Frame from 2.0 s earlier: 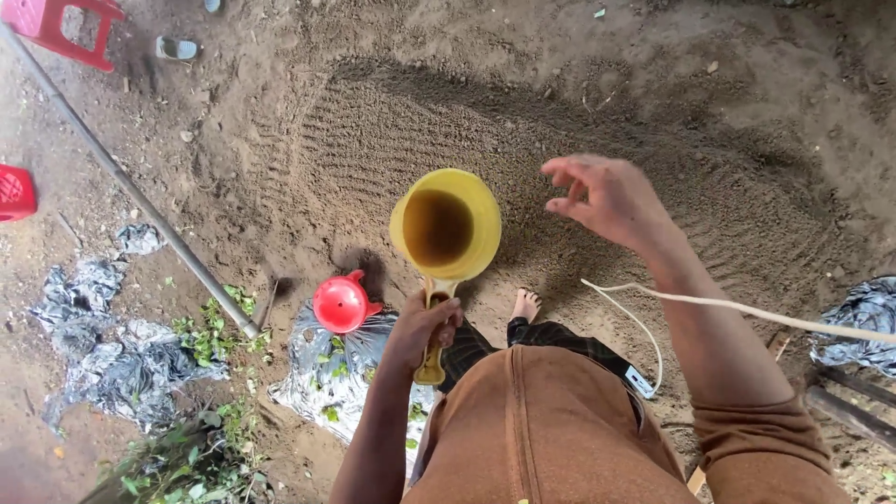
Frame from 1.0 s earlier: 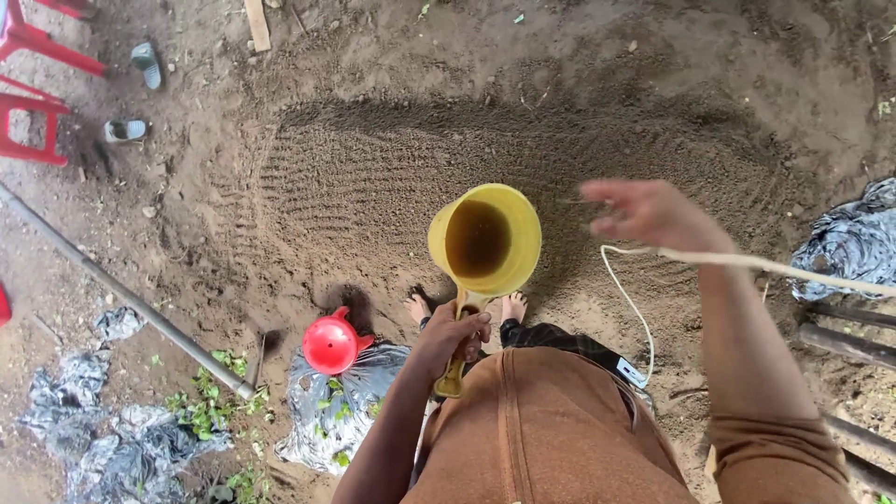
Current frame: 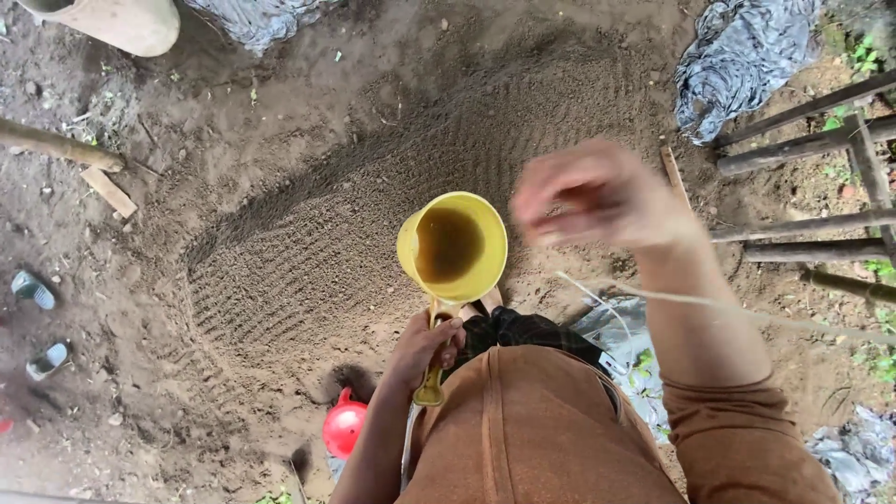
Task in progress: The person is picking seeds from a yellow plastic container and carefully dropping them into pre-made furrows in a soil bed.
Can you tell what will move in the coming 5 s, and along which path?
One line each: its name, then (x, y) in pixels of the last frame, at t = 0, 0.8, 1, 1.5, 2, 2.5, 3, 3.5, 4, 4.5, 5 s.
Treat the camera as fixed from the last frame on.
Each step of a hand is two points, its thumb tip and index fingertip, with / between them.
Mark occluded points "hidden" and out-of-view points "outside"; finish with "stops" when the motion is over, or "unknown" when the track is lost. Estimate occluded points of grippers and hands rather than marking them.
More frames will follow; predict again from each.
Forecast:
yellow plastic scoop with handle: (452, 251) (467, 268) (459, 267) (453, 240) (539, 198) (545, 183) (587, 180) (558, 199) (602, 190) (569, 198) (563, 198)
left hand: (459, 322)/(455, 325) (466, 338)/(462, 341) (462, 337)/(457, 340) (469, 304)/(468, 311) (550, 266)/(546, 270) (557, 246)/(555, 257) (596, 248)/(585, 253) (575, 267)/(566, 264) (621, 253)/(611, 268) (592, 264)/(586, 268) (586, 263)/(581, 265)
right hand: (527, 237)/(515, 230) (470, 293)/(464, 281) (473, 267)/(459, 256) (522, 209)/(506, 185) (534, 233)/(528, 221) (645, 150)/(622, 124) (575, 216)/(568, 206) (742, 45)/(739, 51) (580, 211)/(573, 205) (792, 19)/(798, 17) (726, 51)/(707, 34)

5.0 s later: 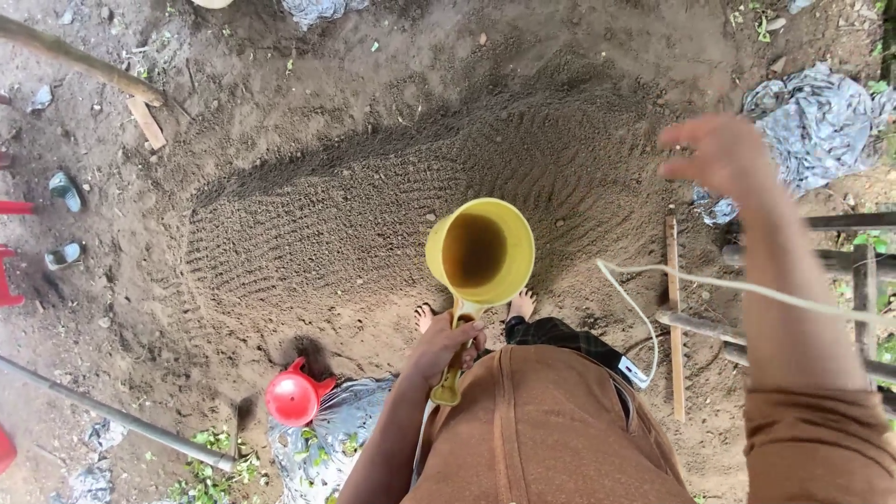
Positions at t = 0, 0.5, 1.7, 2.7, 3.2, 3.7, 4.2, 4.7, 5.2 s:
yellow plastic scoop with handle: (480, 255) (502, 261) (472, 265) (446, 260) (438, 224) (424, 229) (390, 237) (352, 257) (308, 256)
left hand: (480, 324)/(479, 324) (514, 329)/(506, 346) (485, 329)/(479, 347) (464, 323)/(464, 326) (479, 278)/(477, 274) (438, 295)/(438, 287) (417, 250)/(420, 255) (376, 260)/(383, 262) (273, 255)/(272, 249)
right hand: (652, 162)/(641, 139) (507, 282)/(501, 267) (496, 269)/(492, 268) (537, 189)/(532, 185) (469, 331)/(466, 325) (466, 336)/(468, 322) (432, 343)/(437, 328) (395, 355)/(402, 342) (348, 355)/(356, 341)

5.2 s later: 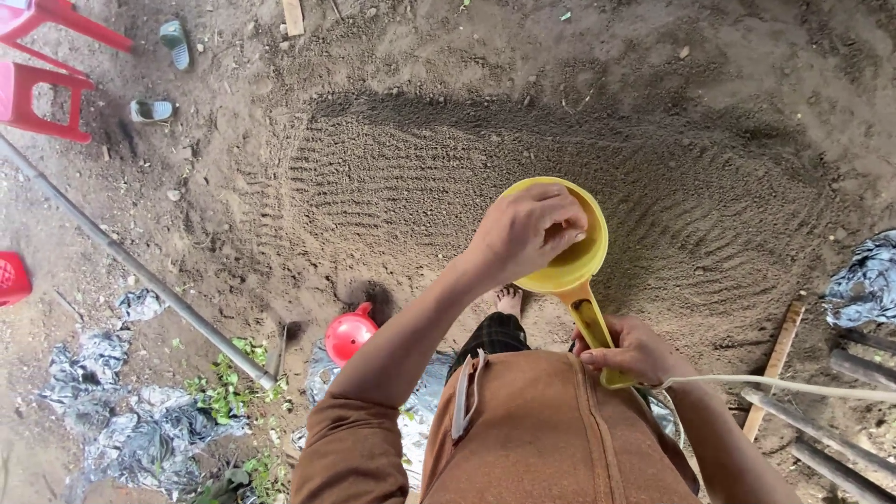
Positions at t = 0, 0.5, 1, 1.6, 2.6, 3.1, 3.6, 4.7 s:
yellow plastic scoop with handle: (553, 238) (536, 236) (549, 240) (553, 243) (562, 245) (580, 240) (577, 244) (585, 247)
left hand: (571, 235)/(572, 228) (541, 242)/(556, 228) (358, 143)/(356, 121) (215, 111)/(183, 77) (550, 249)/(550, 258) (569, 253)/(584, 246) (283, 104)/(271, 68) (580, 259)/(582, 248)
right hand: (577, 360)/(581, 346) (567, 359)/(569, 345) (575, 364)/(578, 350) (578, 365)/(581, 356) (581, 371)/(584, 360) (587, 370)/(585, 355) (590, 372)/(587, 359) (589, 377)/(596, 367)

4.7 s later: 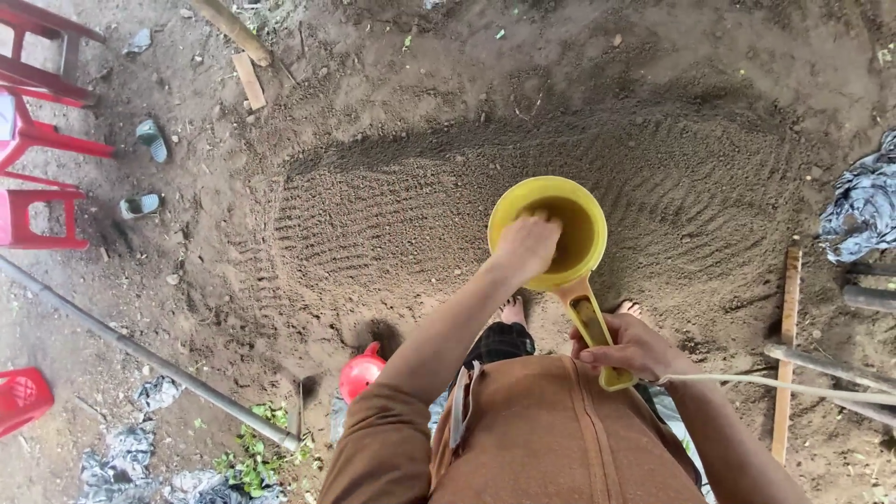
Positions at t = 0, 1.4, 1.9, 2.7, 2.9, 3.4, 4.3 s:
yellow plastic scoop with handle: (547, 237) (558, 242) (563, 243) (574, 231) (574, 228) (583, 223) (736, 215)
left hand: (553, 250)/(553, 240) (444, 222)/(445, 175) (555, 254)/(564, 255) (424, 98)/(418, 74) (451, 188)/(443, 146) (570, 248)/(570, 251) (599, 149)/(597, 116)
right hand: (580, 360)/(585, 350) (586, 364)/(592, 358) (590, 367)/(594, 358) (600, 357)/(587, 340) (588, 354)/(592, 346) (611, 349)/(615, 342) (762, 350)/(757, 340)

